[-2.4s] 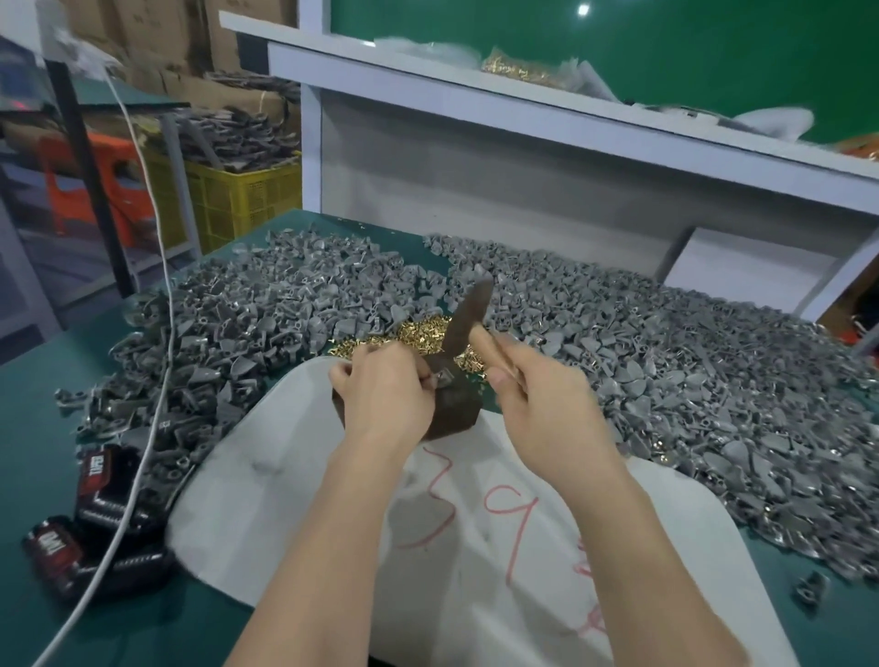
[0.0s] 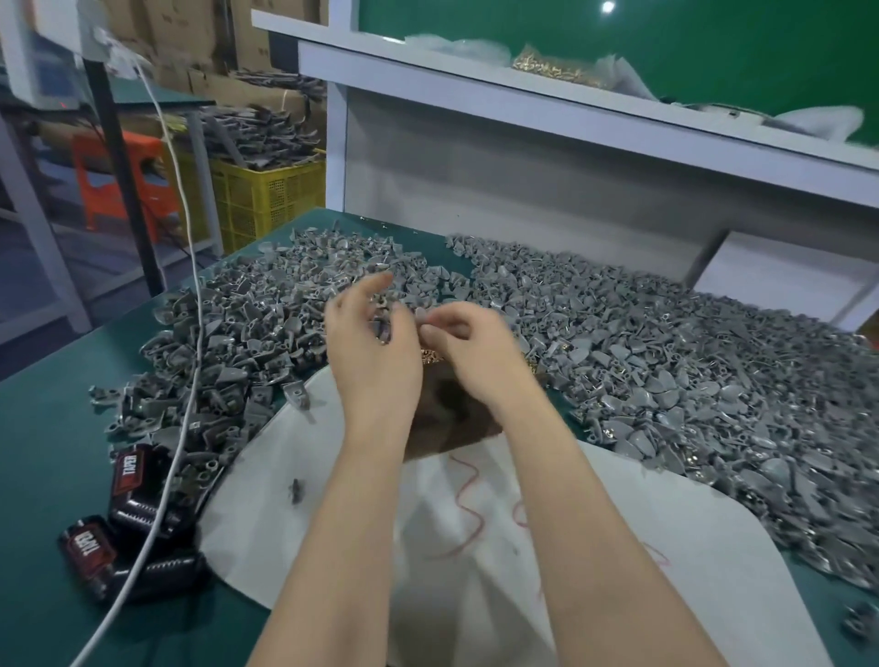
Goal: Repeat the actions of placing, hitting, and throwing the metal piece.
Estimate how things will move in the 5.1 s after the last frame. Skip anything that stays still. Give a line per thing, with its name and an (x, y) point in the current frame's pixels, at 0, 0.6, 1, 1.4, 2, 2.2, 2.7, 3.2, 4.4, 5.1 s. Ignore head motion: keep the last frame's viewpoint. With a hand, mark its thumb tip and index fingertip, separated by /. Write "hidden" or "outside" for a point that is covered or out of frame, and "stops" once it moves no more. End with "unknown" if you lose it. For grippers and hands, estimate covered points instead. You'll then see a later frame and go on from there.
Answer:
small gray metal piece: (418, 318) (459, 337) (445, 331) (448, 335) (454, 350) (452, 352) (453, 358) (465, 379) hidden hidden
left hand: (396, 299)/(399, 270) (449, 334)/(445, 331) (435, 327)/(432, 330) (440, 330)/(433, 330) (438, 346)/(439, 339) (437, 346)/(437, 342) (436, 351)/(437, 343) (451, 366)/(451, 364) (444, 369)/(453, 379) (443, 372)/(451, 382)
right hand: (414, 331)/(406, 326) (490, 310)/(483, 315) (483, 366)/(473, 368) (490, 370)/(474, 373) (489, 366)/(487, 366) (488, 366)/(495, 369) (496, 366)/(501, 374) (498, 331)/(491, 326) (478, 371)/(474, 367) (469, 373)/(465, 375)

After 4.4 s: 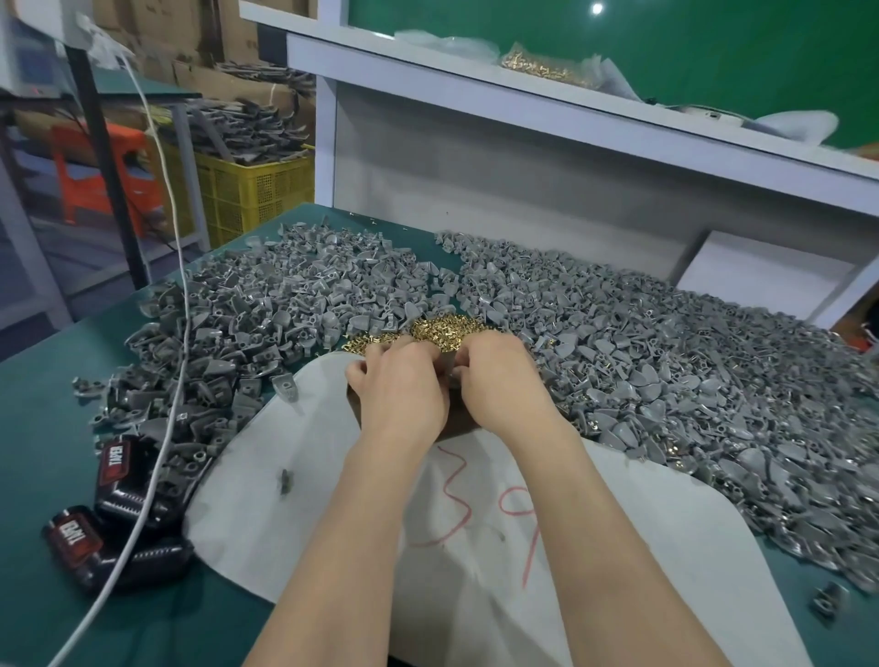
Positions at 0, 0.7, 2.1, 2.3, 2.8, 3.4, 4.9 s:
hammer with wooden handle: (510, 407) (510, 407) (510, 407) (523, 410) (535, 331) (499, 323) (522, 399)
left hand: (432, 362)/(441, 372) (432, 365)/(439, 374) (436, 364)/(440, 367) (437, 363)/(444, 369) (435, 364)/(444, 367) (436, 362)/(440, 367) (451, 352)/(459, 355)
right hand: (466, 364)/(462, 360) (457, 365)/(453, 368) (458, 362)/(453, 368) (514, 378)/(523, 382) (530, 342)/(528, 339) (510, 335)/(506, 310) (508, 365)/(515, 344)

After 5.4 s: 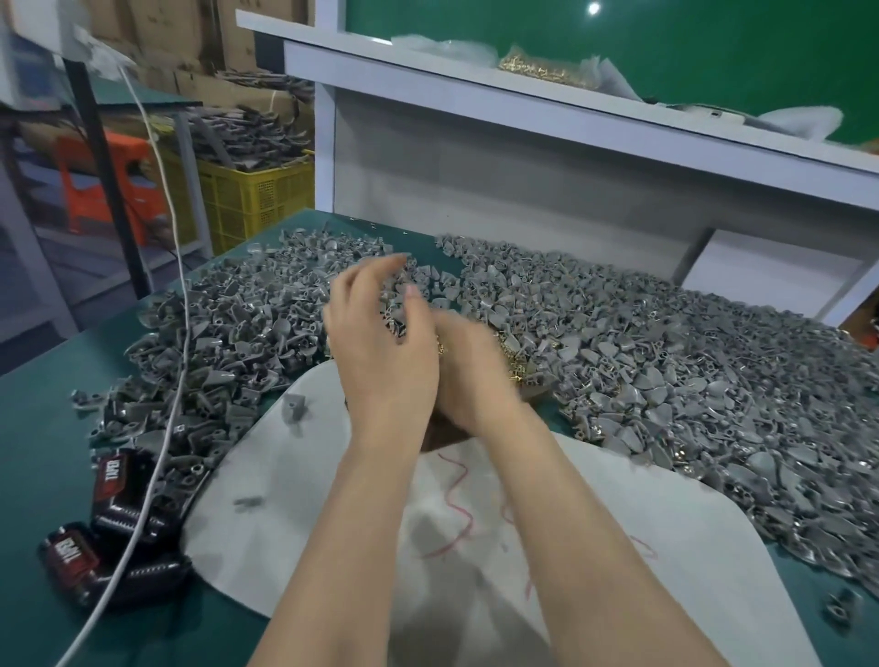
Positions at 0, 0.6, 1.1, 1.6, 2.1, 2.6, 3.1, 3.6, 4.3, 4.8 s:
hammer with wooden handle: (533, 391) (533, 391) (533, 391) (533, 391) (533, 391) (533, 391) hidden hidden (546, 383) (521, 332)
small gray metal piece: hidden (423, 320) (447, 382) (447, 383) (453, 383) (457, 384) (449, 385) (452, 385) stops
left hand: (407, 284)/(410, 254) (424, 322)/(422, 297) (435, 370)/(437, 372) (428, 373)/(432, 370) (435, 370)/(441, 372) stops
right hand: (424, 335)/(423, 306) (434, 336)/(426, 328) (485, 371)/(482, 365) (489, 377)/(482, 382) (499, 351)/(490, 348) (473, 357)/(471, 355) (455, 374)/(455, 381) (454, 371)/(453, 380) (535, 398)/(546, 400) (513, 331)/(511, 316)

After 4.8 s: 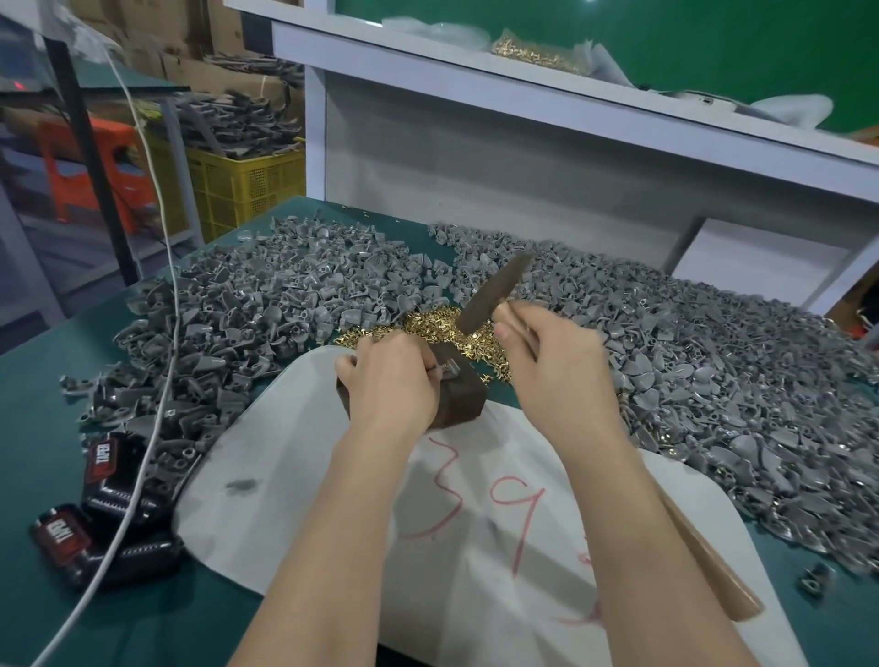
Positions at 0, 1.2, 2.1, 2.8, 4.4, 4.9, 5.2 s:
hammer with wooden handle: (504, 308) (450, 344) (484, 309) (471, 330) (509, 408) stops
left hand: (428, 356)/(435, 361) (423, 357)/(435, 359) (426, 356)/(435, 359) (427, 356)/(434, 361) (426, 314)/(418, 292) (345, 262)/(340, 226) (303, 273)/(291, 237)
right hand: (503, 315)/(501, 302) (451, 366)/(472, 375) (477, 329)/(487, 348) (477, 339)/(476, 335) (560, 295)/(609, 263) unknown

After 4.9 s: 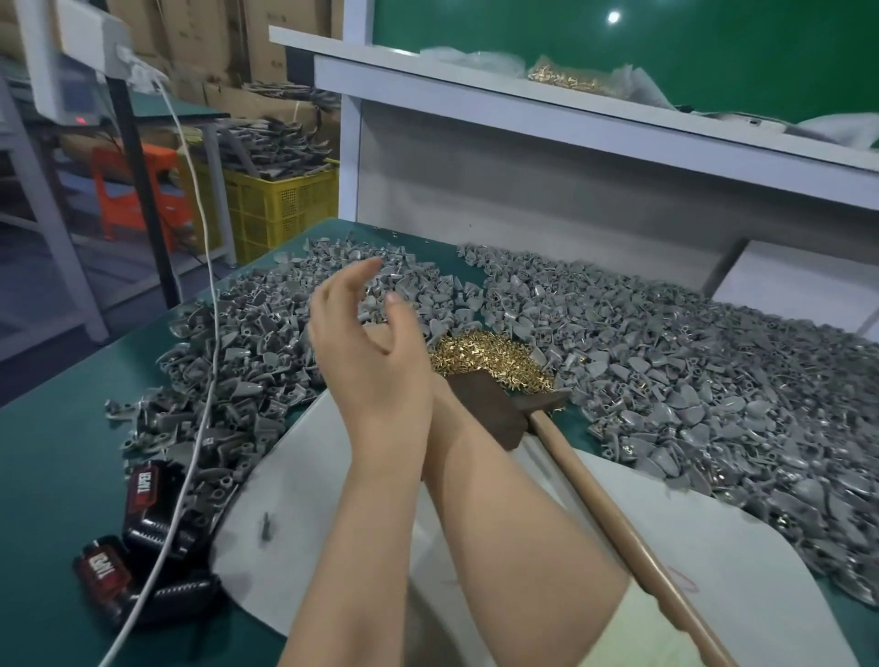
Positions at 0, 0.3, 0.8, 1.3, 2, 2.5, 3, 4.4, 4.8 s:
small gray metal piece: hidden hidden (470, 322) (482, 340) (438, 329) (446, 349) (475, 384) hidden (483, 398)
left hand: (388, 294)/(385, 258) (345, 304)/(335, 268) (449, 337)/(457, 303) (475, 339)/(477, 318) (440, 331)/(436, 322) (468, 340)/(464, 334) (463, 380)/(481, 354) (452, 383)/(462, 392) (459, 384)/(470, 392)

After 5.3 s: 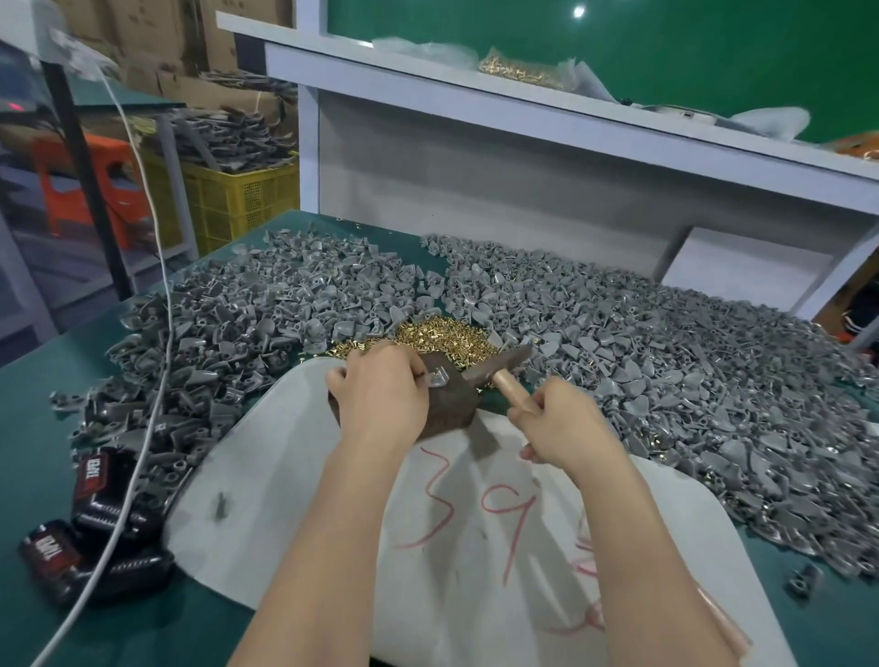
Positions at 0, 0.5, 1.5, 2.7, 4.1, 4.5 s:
hammer with wooden handle: (510, 386) (497, 328) (594, 516) (512, 384) (444, 337) (444, 338)
right hand: (510, 408)/(528, 411) (507, 352)/(514, 341) (441, 365)/(436, 365) (519, 396)/(535, 408) (447, 376)/(463, 383) (448, 377)/(469, 384)

